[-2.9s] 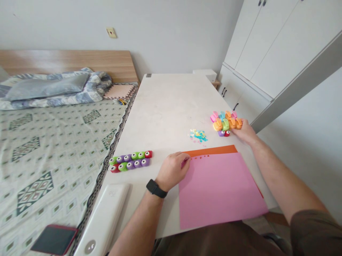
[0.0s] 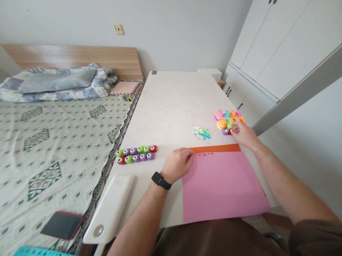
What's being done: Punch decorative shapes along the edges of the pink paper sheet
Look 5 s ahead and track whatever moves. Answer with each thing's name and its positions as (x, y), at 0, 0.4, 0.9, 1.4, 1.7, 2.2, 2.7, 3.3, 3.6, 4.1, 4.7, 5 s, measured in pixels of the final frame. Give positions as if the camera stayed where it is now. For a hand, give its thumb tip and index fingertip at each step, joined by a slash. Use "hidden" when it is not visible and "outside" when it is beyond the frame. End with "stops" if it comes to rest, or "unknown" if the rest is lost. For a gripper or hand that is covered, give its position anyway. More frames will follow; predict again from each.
small red craft punch: (153, 149) (153, 149) (153, 149) (153, 149) (153, 149) (153, 149) (153, 149) (156, 145) (181, 134) (213, 140) (217, 148) (216, 148)
left hand: (192, 156)/(195, 159) (192, 156)/(195, 159) (192, 157)/(194, 159) (192, 157)/(194, 159) (192, 156)/(194, 159) (192, 157)/(194, 160) (191, 157)/(193, 150) (190, 158)/(195, 157) (192, 156)/(193, 158) (190, 153)/(192, 156) stops
right hand: (233, 133)/(231, 126) (233, 133)/(232, 125) (238, 130)/(238, 122) (236, 132)/(237, 126) (231, 135)/(232, 130) (191, 139)/(189, 131) (154, 150)/(150, 147) (157, 144)/(155, 145) (183, 134)/(183, 132) (215, 142)/(215, 139) (218, 151)/(212, 144) (219, 151)/(212, 143)

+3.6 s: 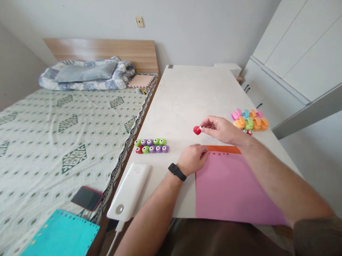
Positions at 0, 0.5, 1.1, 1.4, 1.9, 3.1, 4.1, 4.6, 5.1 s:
small red craft punch: (198, 130) (231, 140) (234, 148) (234, 147) (233, 151) stops
left hand: (207, 153)/(208, 156) (206, 150)/(207, 153) (208, 150)/(209, 152) (208, 150)/(209, 152) (208, 150)/(209, 151) (210, 150)/(210, 151) (210, 150)/(210, 150) (209, 150)/(210, 151) (212, 150)/(210, 145)
right hand: (201, 130)/(201, 128) (234, 141)/(234, 138) (235, 152)/(228, 143) (236, 152)/(228, 143) (236, 156)/(227, 147) (235, 157)/(229, 151) (235, 158)/(230, 154) stops

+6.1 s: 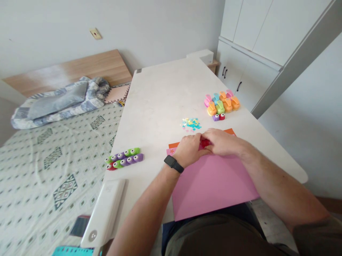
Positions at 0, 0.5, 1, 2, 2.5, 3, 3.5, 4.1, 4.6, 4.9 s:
small red craft punch: (205, 143) (205, 143) (205, 143) (206, 130) (201, 132) (202, 128) (209, 116) (230, 115) stops
left hand: (211, 151)/(203, 142) (210, 150)/(203, 143) (210, 150)/(203, 143) (186, 147)/(187, 147) (185, 150)/(186, 150) stops
right hand: (207, 149)/(203, 146) (207, 148)/(204, 146) (208, 147)/(202, 145) (204, 135)/(203, 133) (199, 131)/(199, 133) (199, 126)/(198, 128) (208, 116)/(207, 114) (227, 117)/(226, 114) stops

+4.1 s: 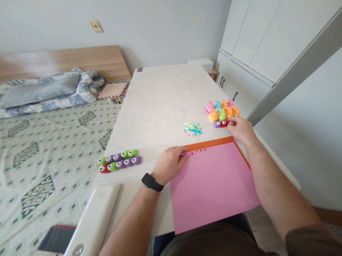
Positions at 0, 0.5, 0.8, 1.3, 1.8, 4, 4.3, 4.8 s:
small purple craft punch: (136, 160) (136, 160) (136, 160) (136, 160) (136, 160) (144, 147) (196, 132) (204, 140)
pink paper sheet: (213, 185) (213, 185) (213, 185) (213, 185) (213, 185) (208, 188) (207, 185) (204, 178)
left hand: (187, 155)/(188, 155) (187, 155)/(188, 155) (187, 155)/(188, 155) (187, 155)/(188, 156) (187, 155)/(188, 155) (186, 156)/(187, 152) (182, 153)/(184, 155) (178, 150)/(181, 152)
right hand: (229, 125)/(227, 122) (229, 125)/(228, 121) (228, 125)/(228, 121) (224, 126)/(227, 120) (223, 125)/(225, 121) (141, 151)/(143, 147) (192, 140)/(191, 129) (204, 146)/(198, 138)

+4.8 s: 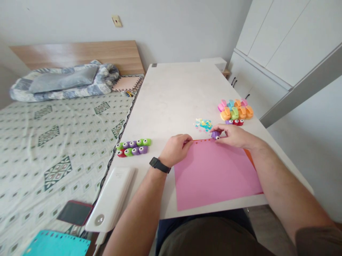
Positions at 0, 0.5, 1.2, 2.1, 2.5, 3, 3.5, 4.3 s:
left hand: (191, 142)/(193, 144) (192, 141)/(193, 144) (192, 141)/(193, 143) (192, 141)/(194, 143) (193, 141)/(194, 143) (193, 141)/(194, 143) (204, 143)/(199, 131) (219, 147)/(213, 140)
right hand: (217, 141)/(211, 133) (217, 141)/(210, 132) (214, 144)/(208, 135) (215, 145)/(211, 141) stops

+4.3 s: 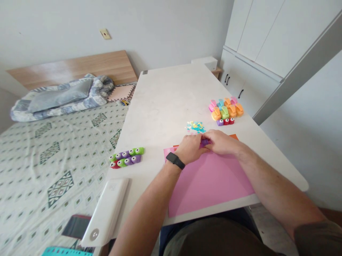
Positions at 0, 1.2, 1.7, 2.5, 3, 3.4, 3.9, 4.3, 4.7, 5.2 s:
small purple craft punch: (205, 142) (206, 141) (206, 136) (208, 131) (206, 132) (206, 132) (205, 134) (205, 133) (204, 134) (207, 128)
left hand: (209, 149)/(203, 142) (201, 150)/(196, 140) (188, 147)/(191, 147) stops
right hand: (207, 147)/(201, 145) (205, 147)/(202, 143) (205, 141)/(202, 137) (208, 124)/(205, 133) (205, 127)/(204, 134) (205, 127)/(204, 133) (204, 129)/(203, 134) (204, 128)/(203, 131) (203, 130)/(203, 134) (207, 125)/(205, 125)

